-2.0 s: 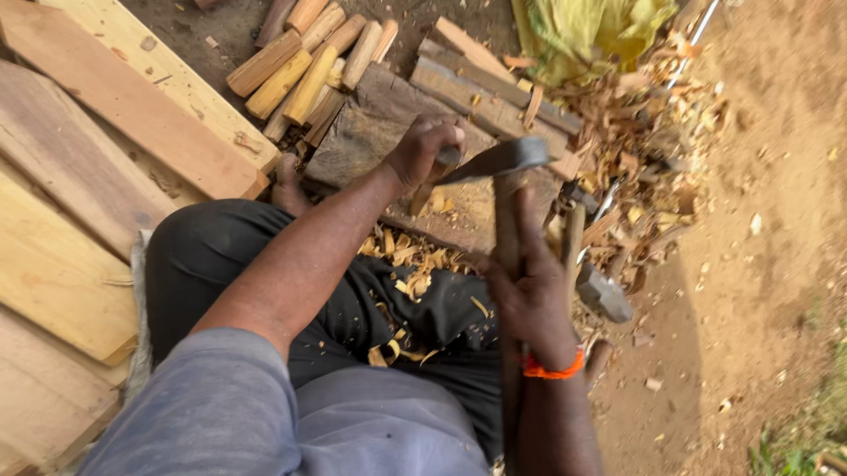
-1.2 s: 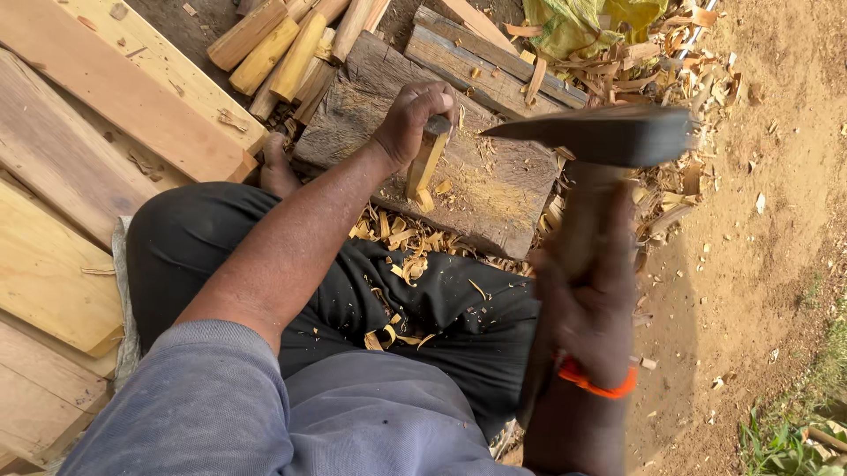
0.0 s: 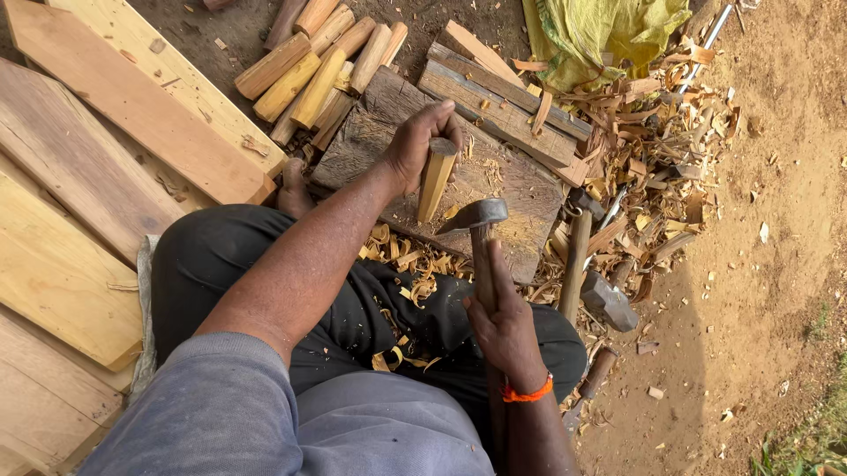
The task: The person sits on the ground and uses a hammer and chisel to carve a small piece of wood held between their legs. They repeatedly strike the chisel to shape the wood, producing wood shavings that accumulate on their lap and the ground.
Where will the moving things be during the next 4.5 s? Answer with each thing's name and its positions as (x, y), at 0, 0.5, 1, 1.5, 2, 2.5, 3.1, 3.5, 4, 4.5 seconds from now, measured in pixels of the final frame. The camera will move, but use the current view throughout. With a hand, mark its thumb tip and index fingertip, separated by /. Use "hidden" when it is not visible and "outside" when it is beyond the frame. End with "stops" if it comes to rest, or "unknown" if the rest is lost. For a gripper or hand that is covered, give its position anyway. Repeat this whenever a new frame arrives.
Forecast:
adze with steel head and wooden handle: (482, 264) (496, 254) (518, 223) (509, 231) (497, 237) (488, 239) (478, 238) (491, 231) (483, 235) (462, 243)
small faceted yellow wood piece: (435, 181) (435, 185) (437, 191) (430, 191) (428, 197) (422, 203) (424, 192) (419, 186) (420, 181) (421, 175)
left hand: (447, 103)/(455, 141) (466, 134)/(458, 159) (462, 138)/(455, 159) (461, 138)/(457, 158) (460, 138)/(457, 156) (456, 139)/(456, 157) (457, 140)/(454, 156) (449, 132)/(447, 148) (446, 129)/(444, 148) (440, 123)/(439, 142)
right hand: (467, 297)/(496, 233) (480, 290)/(504, 223) (507, 274)/(567, 201) (508, 273)/(568, 199) (524, 280)/(587, 211) (472, 278)/(505, 204) (472, 270)/(499, 199) (477, 270)/(512, 193) (474, 277)/(497, 200) (455, 281)/(475, 208)

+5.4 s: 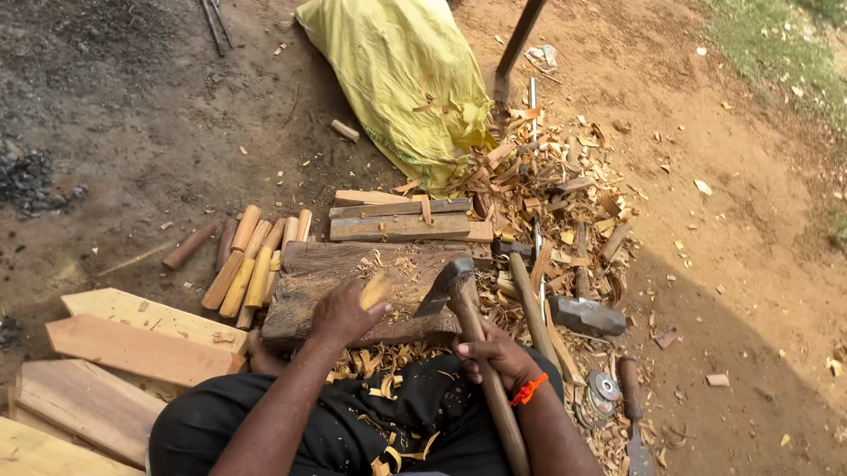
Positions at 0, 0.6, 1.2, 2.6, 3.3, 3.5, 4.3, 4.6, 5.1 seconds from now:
adze with steel head and wooden handle: (475, 333) (486, 354) (481, 345) (494, 337) (506, 343) (507, 338) (506, 358) (501, 349) (502, 333)
small faceted yellow wood piece: (373, 292) (381, 306) (381, 306) (381, 306) (381, 306) (381, 306) (394, 296) (383, 277) (417, 323)
left hand: (386, 310)/(361, 298) (377, 457)/(362, 415) outside (393, 359)/(379, 340) (399, 317)/(386, 288) (392, 314)/(387, 290) (394, 302)/(386, 285) (361, 266)/(394, 268) (412, 349)/(416, 330)
right hand: (461, 351)/(455, 324) (468, 366)/(466, 320) (465, 355)/(464, 312) (480, 350)/(477, 315) (491, 357)/(491, 339) (492, 355)/(493, 338) (506, 383)/(479, 345) (499, 377)/(470, 335) (502, 360)/(470, 319)

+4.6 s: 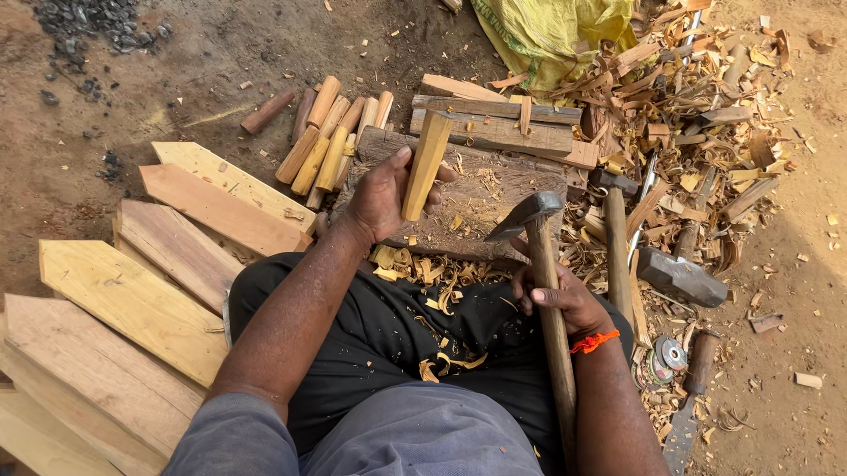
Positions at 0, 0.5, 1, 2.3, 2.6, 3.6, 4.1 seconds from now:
adze with steel head and wooden handle: (544, 267) (550, 251) (552, 251) (543, 249) (541, 248) (516, 213) (516, 210)
small faceted yellow wood piece: (425, 167) (456, 224) (435, 149) (408, 162) (406, 163) (405, 174) (403, 174)
left hand: (402, 147)/(441, 155) (446, 247)/(454, 227) (429, 198)/(444, 152) (439, 149)/(425, 142) (443, 151)/(430, 147) (445, 157)/(446, 167) (451, 161)/(448, 171)
right hand: (534, 296)/(512, 244) (542, 281)/(517, 227) (547, 286)/(522, 230) (532, 276)/(515, 224) (527, 274)/(516, 224) (495, 255)/(517, 174) (492, 246)/(516, 166)

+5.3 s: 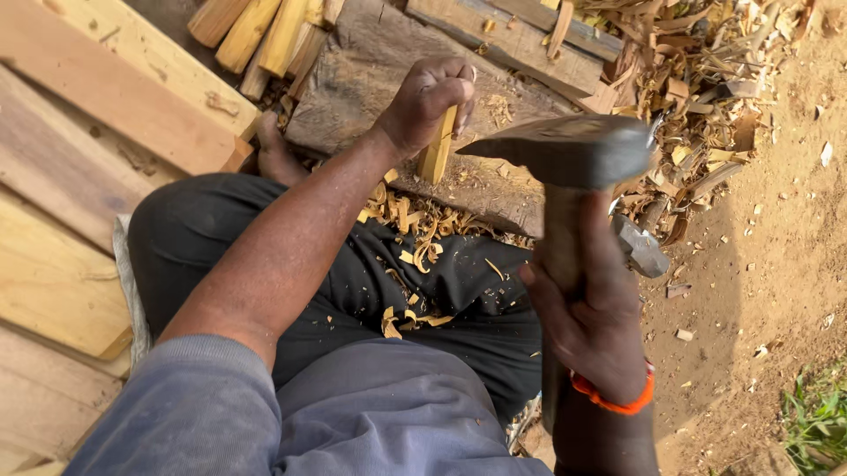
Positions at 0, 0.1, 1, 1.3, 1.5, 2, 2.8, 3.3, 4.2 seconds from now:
adze with steel head and wooden handle: (564, 238) (552, 241) (530, 243) (495, 219) (498, 220) (495, 223) (489, 225) (484, 209) (492, 200)
small faceted yellow wood piece: (438, 140) (437, 138) (435, 143) (435, 133) (435, 136) (433, 142) (439, 145) (437, 131) (427, 158)
left hand: (468, 89)/(459, 102) (465, 89)/(457, 102) (465, 91)/(452, 105) (462, 72)/(455, 95) (463, 62)/(456, 99) (467, 74)/(458, 96) (479, 74)/(465, 104) (476, 88)/(466, 105) (470, 101)/(460, 111)
right hand: (531, 281)/(590, 208) (522, 272)/(575, 204) (508, 275)/(549, 204) (480, 255)/(501, 186) (491, 258)/(511, 186) (478, 255)/(496, 178) (480, 256)/(496, 182) (476, 248)/(490, 167) (469, 232)/(496, 136)

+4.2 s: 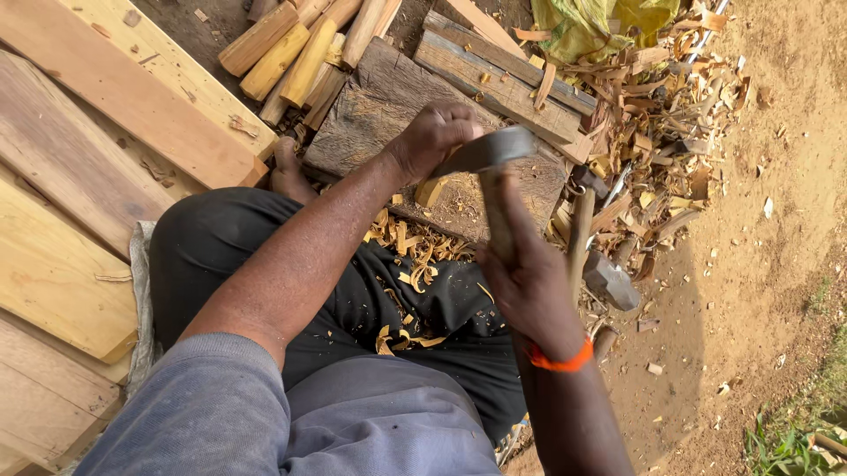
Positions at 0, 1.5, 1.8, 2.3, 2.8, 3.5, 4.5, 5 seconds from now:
adze with steel head and wooden handle: (499, 218) (475, 236) (550, 249) (485, 251) (599, 259) (493, 228) (503, 234) (475, 234)
small faceted yellow wood piece: (433, 182) (444, 165) (436, 164) (432, 155) (437, 170) (435, 166) (431, 182) (434, 166)
left hand: (475, 134)/(464, 141) (480, 122)/(464, 137) (468, 116)/(457, 132) (454, 84)/(451, 118) (476, 126)/(463, 138) (480, 130)/(463, 143) (480, 135)/(459, 144) (474, 127)/(453, 136)
right hand: (475, 248)/(507, 162) (464, 264)/(487, 189) (520, 275)/(578, 204) (470, 282)/(499, 221) (551, 298)/(638, 218) (476, 261)/(509, 177) (483, 268)/(515, 188) (469, 269)/(494, 194)

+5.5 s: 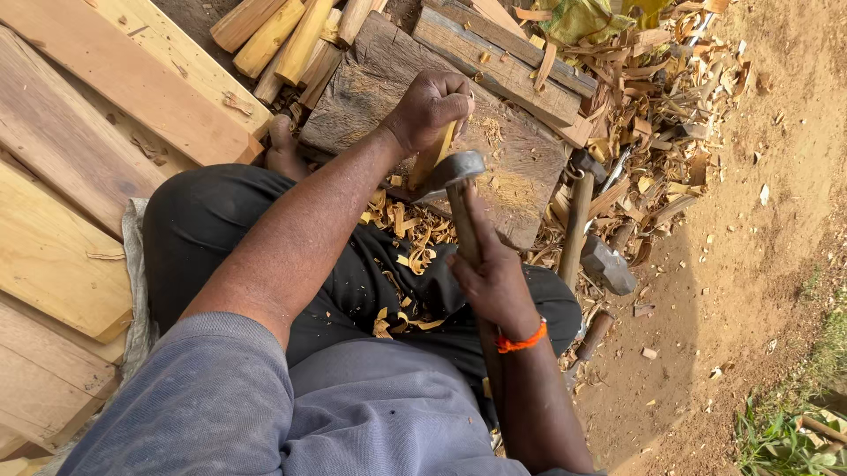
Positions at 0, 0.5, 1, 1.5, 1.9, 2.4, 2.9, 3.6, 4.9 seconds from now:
adze with steel head and wooden handle: (464, 227) (527, 252) (520, 244) (522, 242) (518, 227) (555, 209) (563, 216) (642, 248) (481, 222)
small faceted yellow wood piece: (433, 151) (461, 140) (488, 100) (455, 138) (446, 151) (447, 159) (442, 161) (443, 157) (448, 141)
left hand: (465, 102)/(451, 116) (459, 91)/(444, 95) (477, 144)/(498, 103) (469, 92)/(477, 87) (471, 95)/(467, 111) (473, 116)/(465, 122) (469, 115)/(462, 125) (469, 116)/(464, 128) (464, 85)/(460, 114)
right hand: (458, 259)/(483, 184) (503, 269)/(552, 214) (495, 263)/(542, 207) (495, 263)/(546, 208) (495, 260)/(539, 188) (523, 247)/(597, 167) (529, 264)/(606, 179) (574, 266)/(715, 186) (466, 258)/(495, 194)

